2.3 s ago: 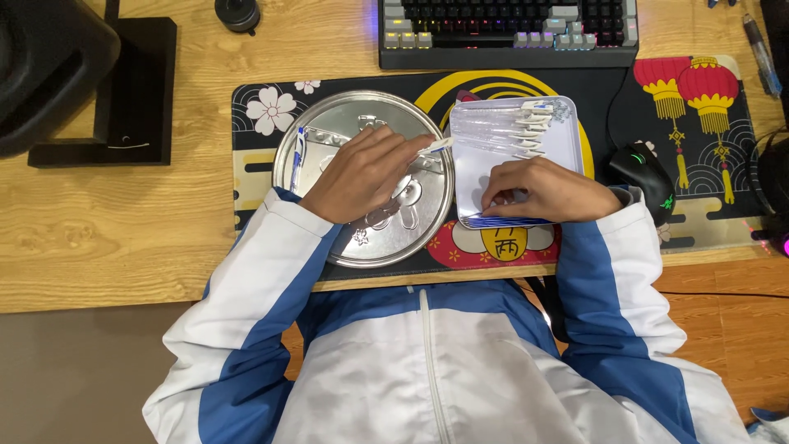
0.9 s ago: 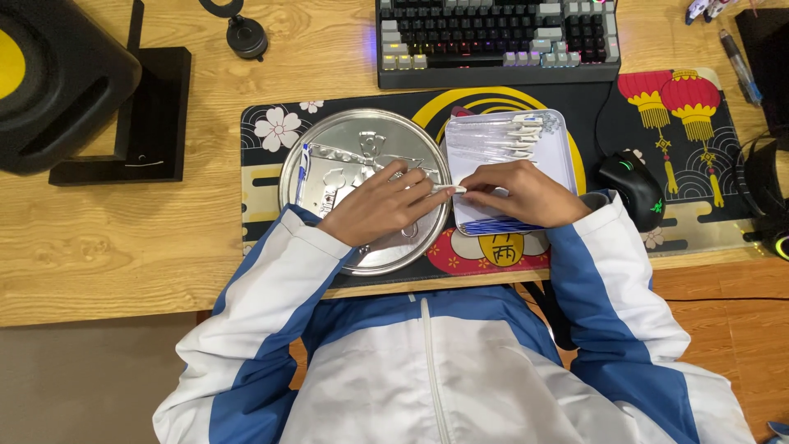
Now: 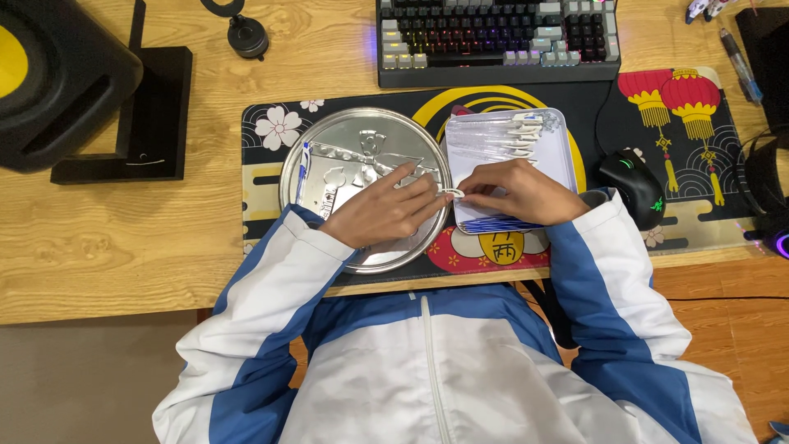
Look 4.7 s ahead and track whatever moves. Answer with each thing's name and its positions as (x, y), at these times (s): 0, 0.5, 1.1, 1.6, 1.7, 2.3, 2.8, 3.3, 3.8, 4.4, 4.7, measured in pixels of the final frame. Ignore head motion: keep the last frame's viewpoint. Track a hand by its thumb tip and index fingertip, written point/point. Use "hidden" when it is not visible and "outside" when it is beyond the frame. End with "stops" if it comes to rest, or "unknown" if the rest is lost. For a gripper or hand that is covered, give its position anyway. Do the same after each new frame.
clear pen barrel with white grip: (448, 192) (449, 184) (451, 183) (454, 192) (454, 192) (451, 192) (442, 160) (487, 116) (491, 118) (486, 124) (485, 125)
left hand: (427, 203)/(447, 197) (428, 192)/(443, 185) (414, 181)/(450, 180) (419, 191)/(451, 187) (420, 193)/(450, 188) (431, 202)/(448, 186) (420, 178)/(435, 152) (394, 175)/(431, 149) (394, 179)/(431, 156) (405, 177)/(431, 160) (407, 179)/(430, 160)
right hand: (466, 199)/(459, 195) (530, 144)/(522, 136) (563, 119)/(564, 116) (558, 121)/(556, 113) (558, 122)/(557, 113) (504, 157)/(508, 149) (469, 159)/(464, 152) (520, 116)/(519, 108) (515, 118)/(521, 108) (513, 131)/(515, 119) (510, 132)/(512, 120)

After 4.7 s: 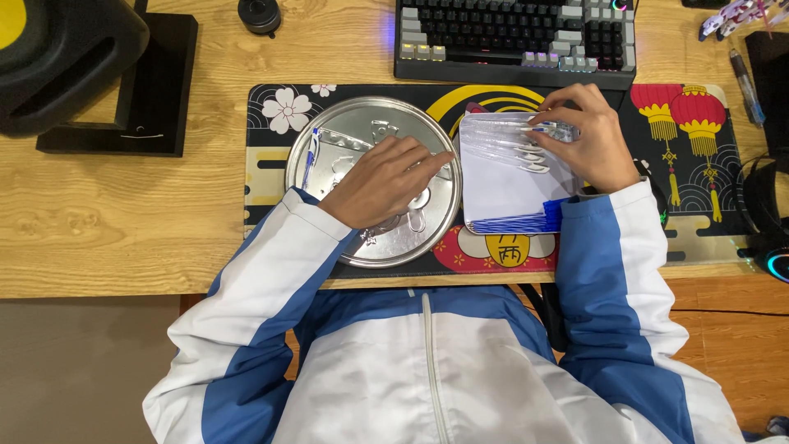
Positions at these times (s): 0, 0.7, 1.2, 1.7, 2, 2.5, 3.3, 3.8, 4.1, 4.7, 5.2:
clear pen with white and blue grip: (311, 157) (311, 157) (311, 157) hidden hidden hidden (448, 170) (446, 155) (443, 150) (431, 140) (434, 139)
left hand: (422, 174)/(448, 156) (421, 165)/(440, 154) (384, 139)/(387, 118) (360, 145)/(339, 124) (334, 140)/(309, 119) (370, 166)/(368, 155) (446, 205)/(467, 146) (429, 171)/(449, 152) (432, 166)/(447, 152) (421, 157)/(433, 143) (407, 170)/(431, 130)
right hand: (527, 134)/(530, 122) (529, 140)/(530, 126) (531, 132)/(532, 124) (524, 130)/(528, 128) (528, 127)/(529, 128) (525, 134)/(525, 134) (444, 191)/(438, 187) (473, 157)/(466, 140) (448, 205)/(431, 200) (431, 199)/(427, 205) (417, 214)/(433, 218)

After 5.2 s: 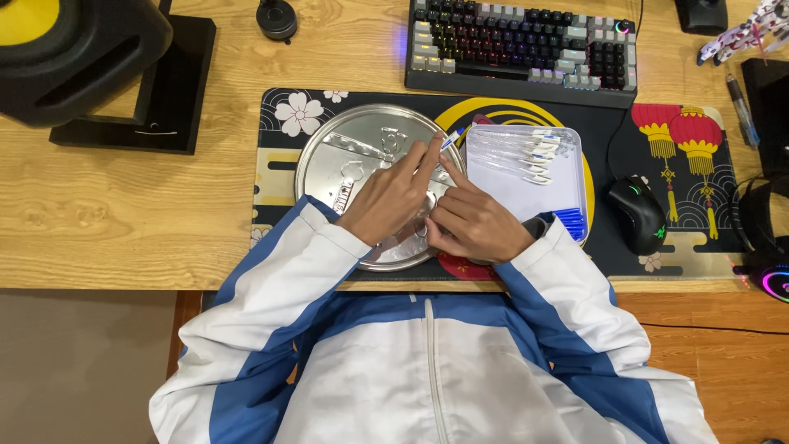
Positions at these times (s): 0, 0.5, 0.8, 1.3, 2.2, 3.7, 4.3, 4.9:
clear pen with white and blue grip: (443, 146) (445, 142) (453, 146) (457, 173) (447, 171) (447, 179) (451, 170) (435, 139)
blue pen refill: hidden hidden hidden hidden (472, 173) (462, 181) (478, 169) (497, 149)
left hand: (416, 175)/(442, 137) (413, 185)/(443, 137) (423, 180)/(451, 140) (429, 184)/(464, 159) (424, 173)/(438, 165) (435, 182)/(438, 180) (431, 172)/(440, 166) (416, 145)/(431, 136)
right hand: (425, 218)/(440, 223) (427, 209)/(439, 216) (486, 163)/(471, 208) (487, 153)/(488, 198) (593, 226)/(579, 214) (454, 193)/(451, 177) (477, 175)/(472, 167) (517, 162)/(495, 145)

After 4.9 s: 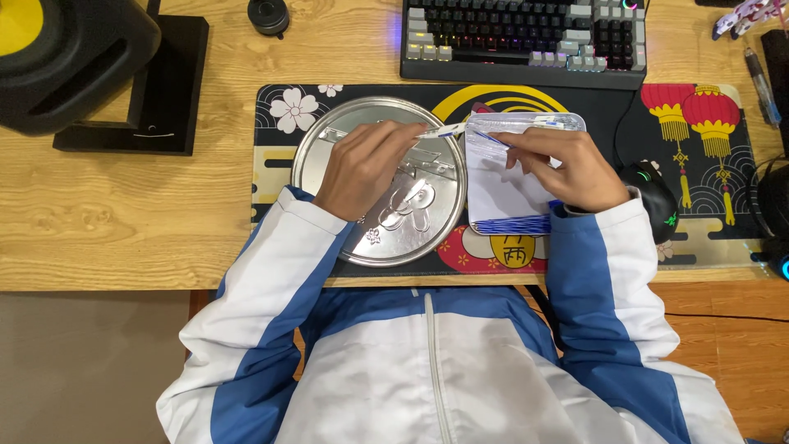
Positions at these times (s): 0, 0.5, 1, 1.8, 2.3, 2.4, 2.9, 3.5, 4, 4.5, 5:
clear pen with white and blue grip: (428, 133) (424, 131) (426, 136) (453, 179) (453, 173) (454, 173) (456, 172) (455, 172) (458, 174) (489, 147) (510, 128)
blue pen refill: (496, 141) (514, 193) (517, 220) hidden hidden hidden hidden hidden hidden hidden hidden
left hand: (410, 140)/(425, 130) (408, 136)/(423, 126) (412, 140)/(424, 132) (436, 179)/(447, 177) (433, 172)/(447, 170) (430, 170)/(446, 168) (427, 168)/(449, 164) (427, 168)/(447, 165) (415, 170)/(449, 162) (435, 174)/(450, 158) (418, 162)/(432, 146)
right hand: (517, 154)/(493, 137) (518, 200)/(510, 188) (504, 215)/(496, 209) (475, 185)/(461, 174) (526, 157)/(523, 141) (566, 123)/(571, 116) (586, 125)/(595, 121) (582, 121)/(595, 115) (528, 143)/(526, 141) (517, 141)/(516, 132) (540, 128)/(541, 118)

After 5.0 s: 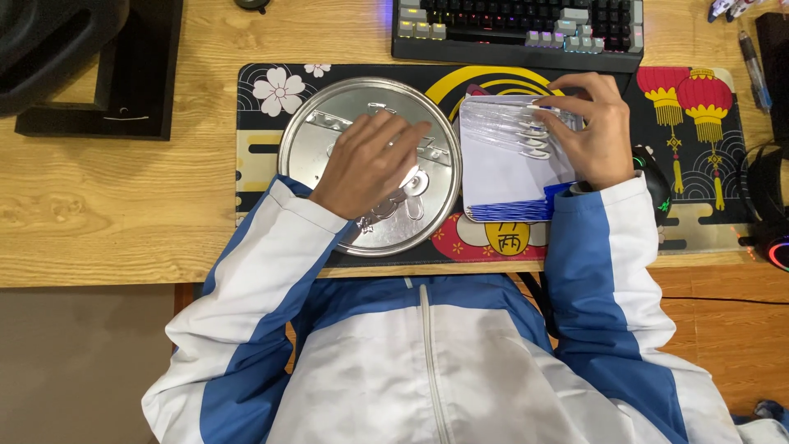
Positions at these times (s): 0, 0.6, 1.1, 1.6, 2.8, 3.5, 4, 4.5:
left hand: (411, 147)/(427, 129) (409, 131)/(405, 128) (401, 134)/(388, 161) (384, 146)/(374, 179) (379, 133)/(401, 151) (378, 140)/(379, 169) (383, 120)/(411, 64) (398, 120)/(407, 55)
right hand: (537, 110)/(538, 100) (534, 117)/(536, 103) (530, 84)/(510, 129) (571, 105)/(559, 152) (577, 96)/(581, 73) (583, 89)/(564, 126) (559, 71)/(584, 40) (532, 100)/(517, 151)

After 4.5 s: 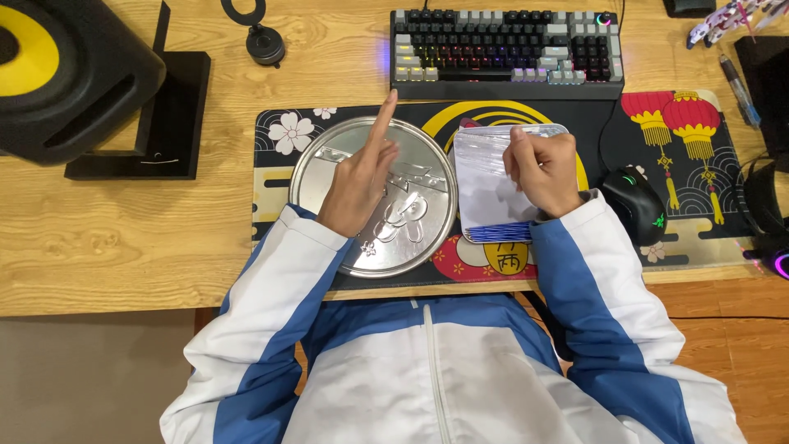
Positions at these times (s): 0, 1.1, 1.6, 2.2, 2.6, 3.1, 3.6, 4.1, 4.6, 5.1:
clear pen barrel with white grip: hidden (503, 172) (503, 172) (491, 172) (490, 173) (457, 187) (457, 170) stops
left hand: (394, 153)/(397, 99) (408, 177)/(391, 197) (409, 176)/(395, 193) (407, 176)/(393, 195) (408, 178)/(392, 198) (426, 194)/(439, 174) (416, 184)/(426, 174) stops
right hand: (514, 129)/(505, 176) (515, 167)/(519, 178) (546, 183)/(546, 171) (506, 186)/(510, 182) (502, 179)/(499, 174) (466, 195)/(457, 186) (543, 137)/(551, 119) (558, 160)/(565, 149) (560, 154)/(566, 154) (550, 156)/(562, 148)

